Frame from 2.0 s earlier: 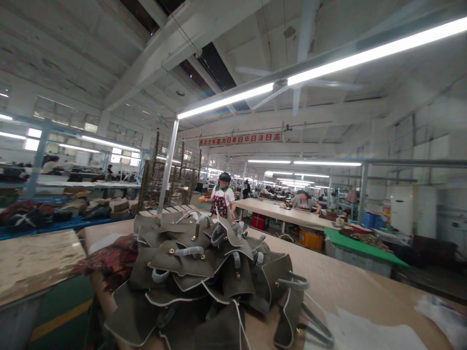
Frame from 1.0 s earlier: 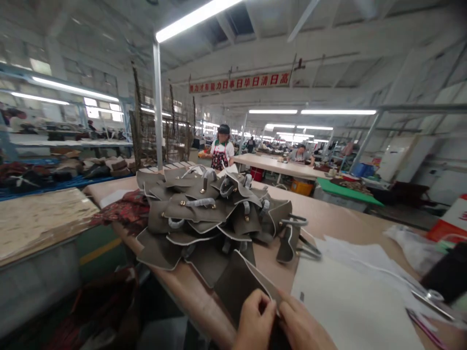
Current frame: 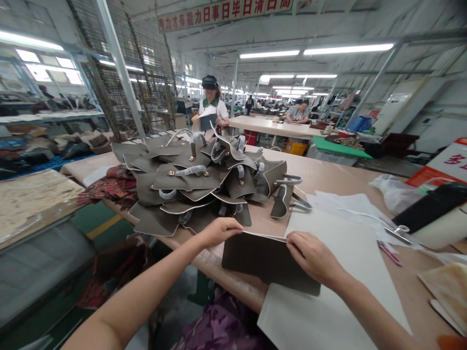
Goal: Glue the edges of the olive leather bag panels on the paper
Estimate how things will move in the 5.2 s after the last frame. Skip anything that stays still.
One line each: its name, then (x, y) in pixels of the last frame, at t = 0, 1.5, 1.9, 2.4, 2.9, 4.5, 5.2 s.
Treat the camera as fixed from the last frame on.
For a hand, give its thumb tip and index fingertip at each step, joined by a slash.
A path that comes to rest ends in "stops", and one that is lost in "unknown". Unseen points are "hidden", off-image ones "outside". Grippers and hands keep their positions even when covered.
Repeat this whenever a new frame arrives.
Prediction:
olive leather bag panel: (269, 261) (267, 269) (280, 276) (272, 274) (291, 298) hidden hidden
olive leather bag panel: (282, 199) (282, 199) (282, 199) (282, 199) (282, 199) (297, 213) (266, 259)
left hand: (242, 233)/(245, 233) (256, 239)/(257, 242) (269, 247)/(274, 249) (282, 251)/(285, 254) (284, 266)/(285, 269) (267, 249)/(265, 250) (258, 256)/(255, 251)
right hand: (290, 244)/(290, 250) (310, 249)/(301, 238) (307, 247)/(299, 248) (298, 252)/(300, 261) (320, 281)/(319, 291) (319, 215)/(317, 210) (296, 306)/(293, 295)

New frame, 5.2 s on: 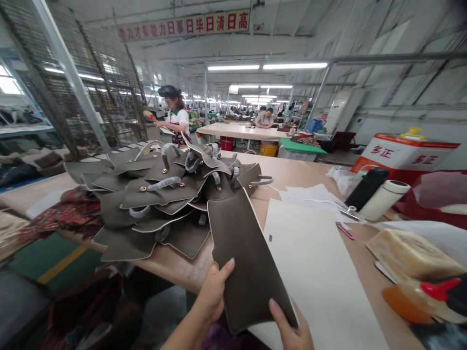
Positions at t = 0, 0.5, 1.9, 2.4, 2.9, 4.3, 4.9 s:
olive leather bag panel: (247, 261) (249, 272) (304, 275) hidden hidden hidden hidden
olive leather bag panel: (250, 178) (250, 178) (250, 178) (247, 178) (270, 199) (261, 292) (264, 300)
left hand: (235, 260)/(234, 255) (238, 269)/(237, 261) (266, 258)/(271, 265) (251, 195)/(249, 196) (266, 215)/(268, 214) (237, 265)/(236, 252) (240, 274)/(239, 261)
right hand: (273, 299)/(272, 290) (284, 323)/(278, 297) unknown

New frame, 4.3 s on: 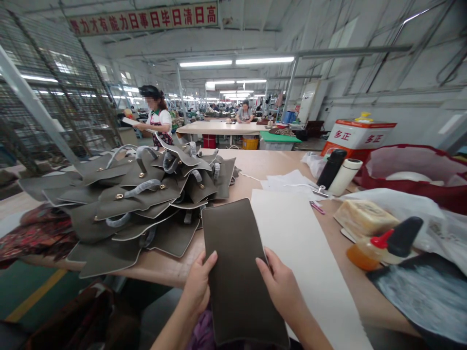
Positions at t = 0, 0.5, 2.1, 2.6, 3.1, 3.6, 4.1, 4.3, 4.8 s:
olive leather bag panel: (225, 178) (225, 178) (225, 178) (225, 178) (232, 175) (234, 246) (229, 288) (230, 287) (234, 279)
left hand: (218, 254)/(218, 243) (221, 261)/(221, 250) (244, 239)/(247, 239) (233, 225)/(237, 224) (232, 224)/(234, 220) (217, 231)/(222, 229) (215, 266)/(221, 262) (218, 268)/(223, 263) (220, 266)/(218, 259)
right hand: (259, 259)/(255, 252) (259, 250)/(259, 244) unknown

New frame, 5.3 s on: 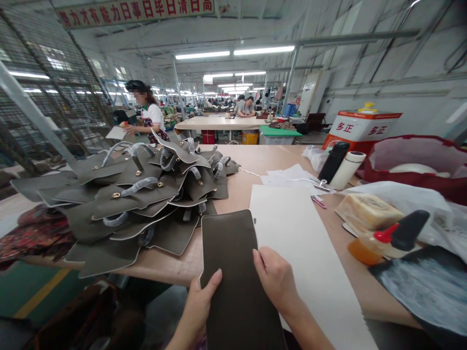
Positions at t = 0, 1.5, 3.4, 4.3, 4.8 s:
olive leather bag panel: (237, 282) (229, 275) hidden hidden hidden
olive leather bag panel: (220, 185) (220, 185) (218, 186) (227, 255) (231, 272)
left hand: (220, 272)/(219, 266) (214, 259)/(213, 253) (224, 222)/(228, 221) (209, 244)/(208, 234) (211, 252)/(214, 244)
right hand: (256, 254)/(260, 268) (256, 272)/(265, 291) (219, 182)/(219, 183) (251, 245)/(245, 238) (255, 256)/(246, 251)

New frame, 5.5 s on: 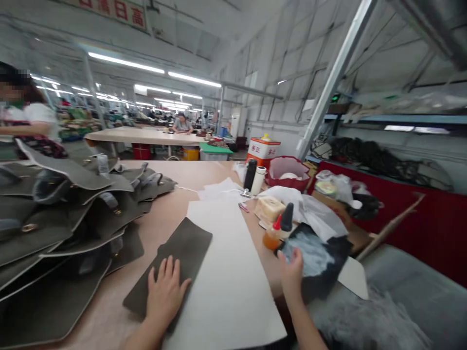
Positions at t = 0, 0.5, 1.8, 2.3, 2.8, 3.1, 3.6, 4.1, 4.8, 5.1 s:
amber glue bottle with red nozzle: (272, 237) (269, 232) (246, 267) (237, 257) (235, 253) (234, 248) (232, 248) (234, 247) (231, 255) (229, 263)
left hand: (187, 277)/(179, 261) (193, 283)/(186, 268) (194, 271)/(196, 273) (196, 267)/(196, 265) (193, 262)/(197, 264) stops
right hand: (281, 250)/(295, 247) (263, 232)/(272, 226) (254, 258)/(255, 257) (241, 252)/(246, 245) (239, 249)/(243, 242) (237, 244)/(241, 238) (236, 244)/(240, 238) (237, 244)/(241, 237) (234, 251)/(238, 244) (232, 256)/(235, 250)

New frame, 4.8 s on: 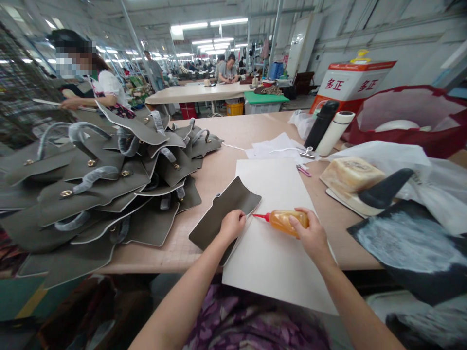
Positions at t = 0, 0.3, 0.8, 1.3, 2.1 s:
amber glue bottle with red nozzle: (287, 222) (284, 229) (278, 243) (275, 251) (319, 231)
right hand: (292, 218)/(296, 211) (290, 223)/(292, 216) (285, 233)/(286, 228) (281, 244)/(281, 236) (319, 236)/(307, 225)

